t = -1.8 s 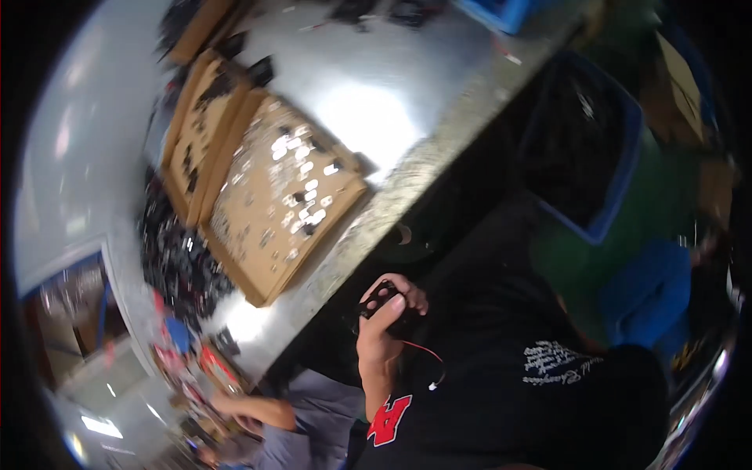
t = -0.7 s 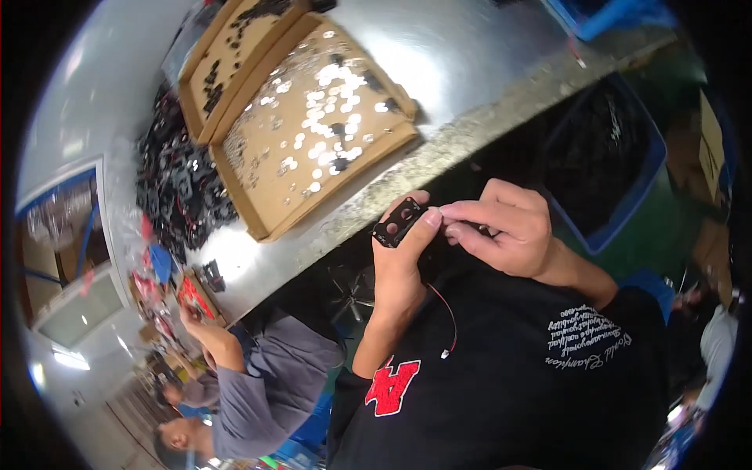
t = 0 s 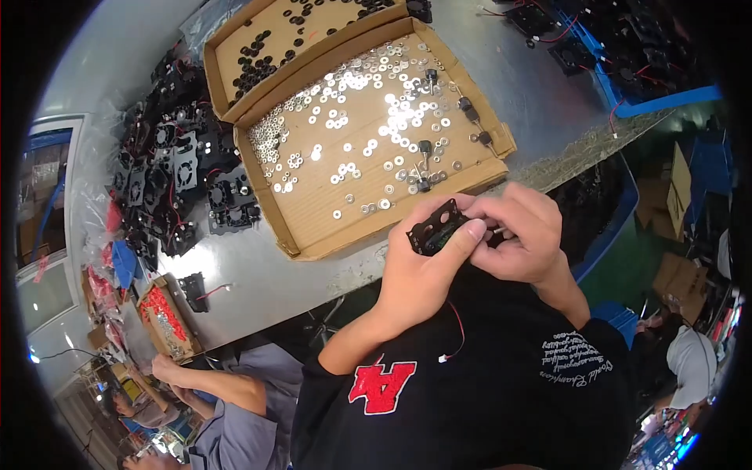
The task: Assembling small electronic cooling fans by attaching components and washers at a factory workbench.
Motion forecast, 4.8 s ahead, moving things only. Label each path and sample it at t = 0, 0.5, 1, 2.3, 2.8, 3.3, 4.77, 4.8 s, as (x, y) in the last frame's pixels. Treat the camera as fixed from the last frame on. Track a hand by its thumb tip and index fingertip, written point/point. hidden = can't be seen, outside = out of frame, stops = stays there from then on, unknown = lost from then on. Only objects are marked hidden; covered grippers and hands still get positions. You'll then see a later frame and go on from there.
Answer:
black fan plate assembly with red wire: (437, 228) (397, 219) (365, 215) (388, 232) (401, 225) (420, 231) (406, 201) (411, 199)
black knob with metal bolt: (495, 235) (450, 214) (403, 194) (437, 227) (456, 227) (447, 228) hidden hidden
left hand: (479, 223)/(472, 201) (432, 204)/(419, 187) (400, 199)/(398, 175) (444, 233)/(432, 200) (450, 228)/(428, 180) (441, 247)/(440, 198) (421, 220)/(385, 153) (421, 217)/(382, 149)
right hand: (474, 222)/(479, 209) (446, 210)/(439, 189) (463, 190)/(447, 166) (459, 234)/(461, 215) (463, 233)/(448, 211) (454, 234)/(444, 208) (437, 202)/(418, 179) (439, 199)/(419, 175)

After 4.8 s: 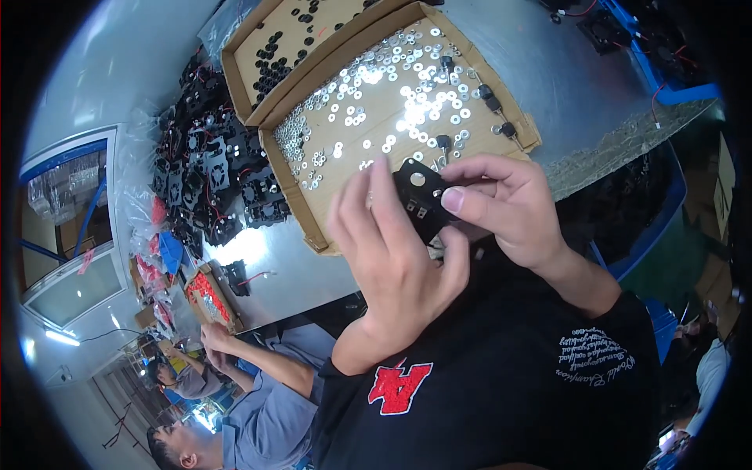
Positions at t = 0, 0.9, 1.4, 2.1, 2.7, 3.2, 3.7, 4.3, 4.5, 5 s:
black fan plate assembly with red wire: (421, 200) (433, 197) (403, 235) (408, 250) (416, 202) (420, 207) (413, 212) (396, 247) (397, 247) (408, 230)
black plastic washer: hidden hidden hidden hidden (441, 214) (424, 214) hidden hidden hidden hidden
silver metal washer: hidden hidden hidden hidden hidden hidden hidden hidden (334, 97) (334, 151)
left hand: (434, 217)/(382, 154) (442, 204)/(402, 165) (423, 216)/(377, 193) (417, 239)/(384, 216) (408, 209)/(387, 182) (402, 206)/(391, 182) (410, 219)/(384, 185) (398, 256)/(366, 228) (398, 259)/(367, 230) (409, 247)/(375, 223)
right hand: (451, 199)/(433, 172) (448, 213)/(441, 171) (352, 33)/(350, 25) outside (455, 215)/(437, 192) (443, 218)/(422, 199) (424, 236)/(405, 179) (348, 105)/(350, 94) (340, 97)/(340, 88) (345, 154)/(344, 152)

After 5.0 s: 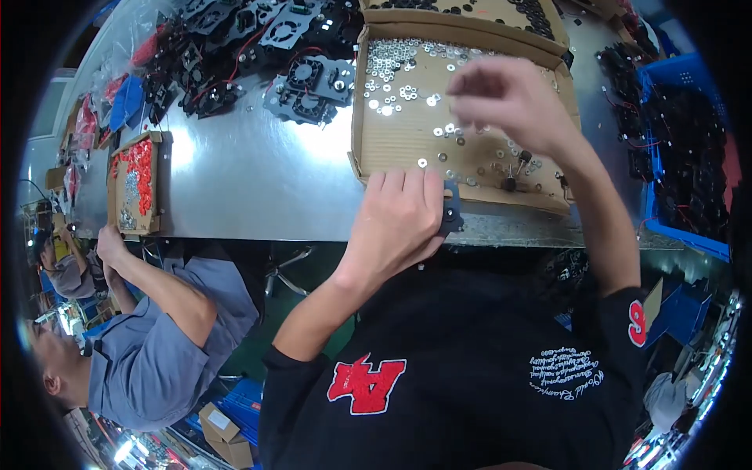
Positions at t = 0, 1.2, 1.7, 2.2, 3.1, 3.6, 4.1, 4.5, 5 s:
black fan plate assembly with red wire: (449, 207) (460, 204) (458, 193) (435, 157) (449, 162) (446, 162) (445, 163) (448, 161) (446, 148)
silver metal washer: (451, 98) (462, 208) (459, 197) (436, 155) hidden hidden hidden (450, 167) (451, 155)
left hand: (431, 224)/(428, 183) (446, 221)/(444, 184) (454, 214)/(443, 178) (439, 175)/(416, 149) (440, 178)/(424, 152) (447, 179)/(420, 151) (443, 183)/(425, 155) (441, 182)/(424, 155) (432, 171)/(425, 147)
right hand: (465, 108)/(456, 105) (469, 116)/(476, 110) (408, 47)/(403, 45) (442, 73)/(443, 63) (468, 162)/(459, 148) (463, 159)/(457, 147) (464, 167)/(457, 152) (462, 172)/(456, 153) (453, 163)/(446, 136)

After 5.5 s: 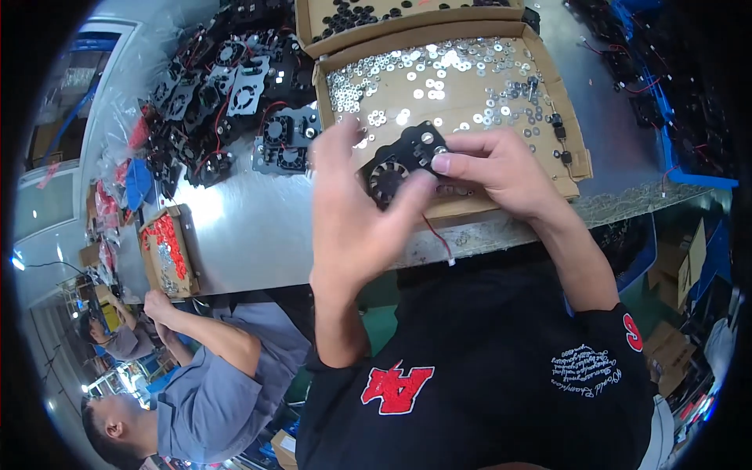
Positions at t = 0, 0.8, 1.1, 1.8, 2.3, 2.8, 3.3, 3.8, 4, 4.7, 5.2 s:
black fan plate assembly with red wire: (405, 164) (403, 174) (396, 175) (358, 211) (362, 213) (368, 210) (367, 212) (395, 198) (398, 197) stops
small silver nut: hidden hidden hidden hidden hidden hidden hidden (453, 167) (455, 194) (445, 197) (441, 197)
left hand: (419, 181)/(357, 118) (435, 170)/(434, 152) (414, 171)/(416, 151) (381, 198)/(382, 186) (369, 204)/(382, 185) (366, 201)/(385, 188) (366, 204)/(385, 188) (398, 190)/(409, 175) (407, 192)/(413, 177) (413, 187)/(423, 178) (407, 190)/(418, 174)
right hand: (439, 167)/(424, 160) (456, 188)/(455, 161) (450, 185)/(460, 148) (391, 102)/(391, 93) (380, 75)/(384, 70) (371, 81)/(377, 81) (385, 95)/(379, 83) (476, 171)/(458, 156) (475, 200)/(461, 185) (451, 212)/(447, 182) (453, 215)/(463, 133)

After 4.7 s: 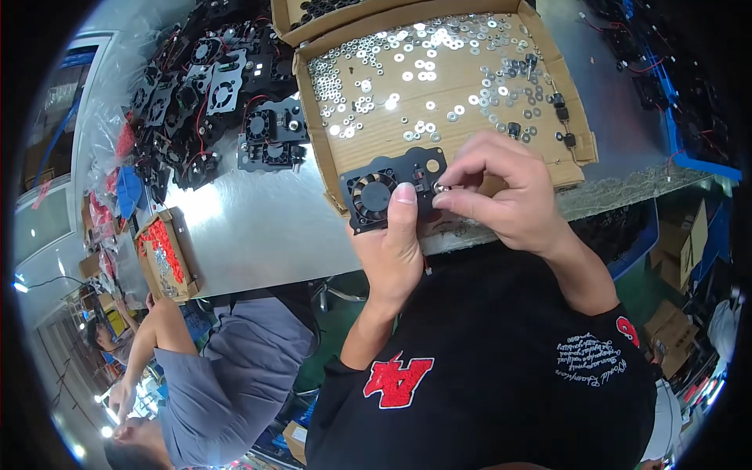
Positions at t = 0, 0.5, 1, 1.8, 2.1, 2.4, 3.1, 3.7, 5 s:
black fan plate assembly with red wire: (394, 189) (393, 191) (385, 189) (382, 187) (380, 184) (376, 184) (371, 224) (309, 223) (211, 210)
small silver nut: (441, 189) (436, 188) (427, 184) (423, 180) (420, 178) (414, 177) hidden hidden hidden
left hand: (405, 180)/(416, 168) (399, 183)/(411, 164) (390, 181)/(406, 165) (386, 180)/(400, 167) (378, 178)/(397, 161) (376, 177)/(401, 166) (325, 205)/(377, 183) (280, 223)/(316, 193) (244, 224)/(237, 226)
right hand: (448, 205)/(442, 172) (450, 207)/(458, 119) (445, 210)/(458, 139) (434, 202)/(441, 129) (431, 198)/(439, 131) (424, 198)/(436, 129) (404, 230)/(410, 194) (477, 230)/(487, 195) (502, 221)/(506, 206)

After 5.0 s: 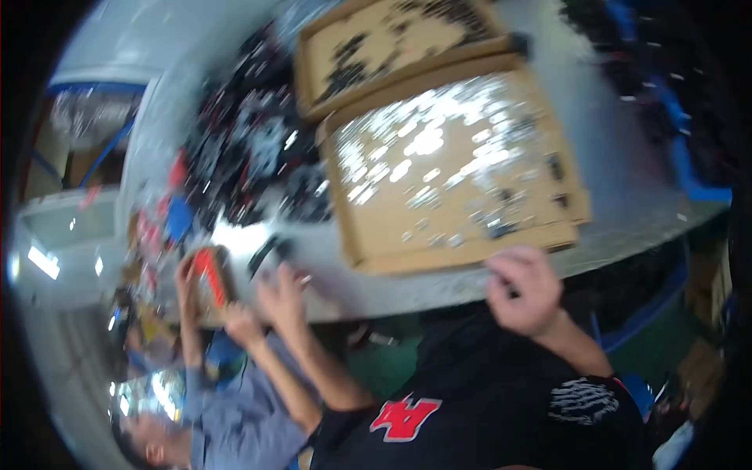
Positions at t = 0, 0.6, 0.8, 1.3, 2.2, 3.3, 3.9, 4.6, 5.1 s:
black fan plate assembly with red wire: hidden (611, 18) (616, 6) (479, 201) (389, 257) (435, 236) (420, 248) (402, 254) (403, 242)
black knob with metal bolt: (522, 118) (522, 118) (522, 118) (522, 118) (521, 119) (453, 243) (458, 241) (444, 252) hidden
left hand: (281, 263)/(276, 263) (419, 248)/(404, 239) (408, 275)/(402, 271) (499, 246)/(423, 185) (422, 260)/(379, 224) (455, 255)/(413, 197) (449, 274)/(432, 218) (422, 265)/(428, 226) (421, 250)/(421, 221)
right hand: (497, 274)/(497, 261) (601, 34)/(610, 37) (639, 13)/(641, 9) (530, 186)/(518, 171) (540, 122)/(535, 110) (470, 229)/(454, 213) (471, 234)/(461, 218) (461, 247)/(451, 231) (455, 248)/(450, 234)

